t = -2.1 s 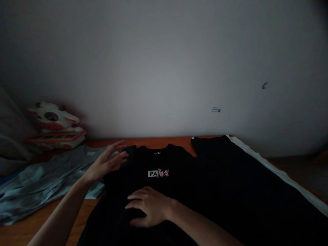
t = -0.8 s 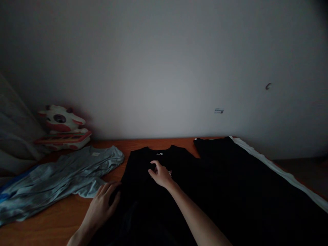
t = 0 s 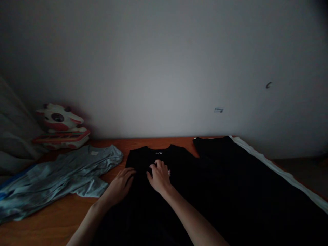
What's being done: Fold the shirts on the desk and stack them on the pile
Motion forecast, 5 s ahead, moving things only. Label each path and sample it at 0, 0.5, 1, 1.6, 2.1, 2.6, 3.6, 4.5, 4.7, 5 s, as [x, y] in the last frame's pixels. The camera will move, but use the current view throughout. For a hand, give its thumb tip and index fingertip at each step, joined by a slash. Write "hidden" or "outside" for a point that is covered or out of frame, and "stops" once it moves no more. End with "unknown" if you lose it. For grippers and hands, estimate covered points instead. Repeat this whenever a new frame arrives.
black T-shirt with chest print: [155, 195] [160, 192] [161, 194] [168, 193] [169, 192] [169, 194] stops
left hand: [132, 177]/[136, 173] [141, 165]/[140, 157] [146, 168]/[148, 163] [170, 176]/[173, 171] [175, 164]/[175, 162] [177, 170]/[175, 163] [172, 176]/[173, 167] [174, 176]/[174, 170] [174, 177]/[175, 172] [166, 171]/[168, 169]
right hand: [147, 173]/[149, 170] [129, 198]/[133, 182] [154, 185]/[153, 179] [204, 162]/[210, 157] [196, 159]/[196, 155] [200, 190]/[197, 179] [194, 197]/[198, 192] [204, 192]/[201, 188] [205, 193]/[201, 187] [205, 197]/[198, 189]

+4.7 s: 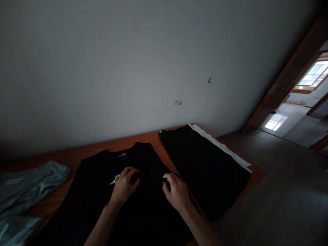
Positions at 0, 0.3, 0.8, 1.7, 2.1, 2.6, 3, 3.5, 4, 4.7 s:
left hand: [137, 177]/[139, 172] [128, 174]/[132, 171] [136, 167]/[137, 164] [158, 158]/[155, 152] [163, 175]/[160, 165] [159, 174]/[155, 162] [157, 172]/[152, 161] [156, 162]/[152, 154] [155, 167]/[152, 158] [123, 188]/[129, 174]
right hand: [167, 183]/[163, 179] [167, 187]/[161, 181] [174, 182]/[167, 172] [173, 180]/[166, 173] [175, 180]/[169, 172] [172, 178]/[169, 172] [172, 179]/[168, 172] [166, 180]/[163, 182] stops

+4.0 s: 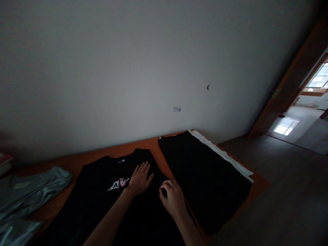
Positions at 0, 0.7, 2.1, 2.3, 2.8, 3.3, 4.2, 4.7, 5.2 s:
black T-shirt with chest print: [126, 204] [128, 205] [121, 208] [120, 208] [126, 206] [130, 202] [130, 204] [127, 207] [121, 209]
left hand: [152, 174]/[151, 165] [119, 195]/[126, 180] [80, 225]/[99, 206] [90, 210]/[99, 200] [130, 166]/[130, 168] [145, 157]/[143, 155] [144, 167]/[146, 164] [123, 183]/[127, 173] [88, 205]/[99, 195]
right hand: [163, 189]/[160, 190] [161, 188]/[160, 190] [128, 176]/[126, 175] [142, 164]/[139, 163] [167, 189]/[156, 180] [167, 186]/[162, 183] [162, 191]/[158, 187] [157, 199]/[155, 191] [141, 179]/[141, 170]

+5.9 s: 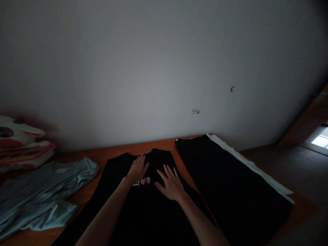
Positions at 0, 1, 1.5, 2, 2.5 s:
black T-shirt with chest print: [143, 202] [144, 201] [142, 201] [142, 191] [141, 192]
left hand: [147, 165]/[146, 159] [136, 169]/[137, 164] [112, 195]/[122, 188] [120, 182]/[126, 177] [120, 179]/[122, 180]
right hand: [155, 183]/[157, 171] [155, 183]/[157, 171] [155, 180]/[157, 168] [155, 171]/[157, 161] [156, 174]/[158, 168]

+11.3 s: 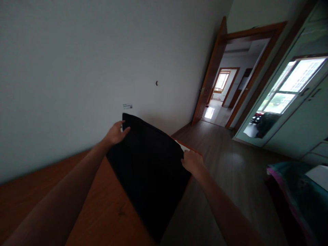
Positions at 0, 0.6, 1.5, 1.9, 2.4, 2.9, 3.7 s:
left hand: [130, 127]/[127, 123] outside unknown
right hand: [183, 158]/[185, 156] [123, 197]/[122, 197] [69, 237]/[82, 237] [65, 240]/[79, 240] [62, 242]/[69, 233] outside [114, 188]/[121, 186]

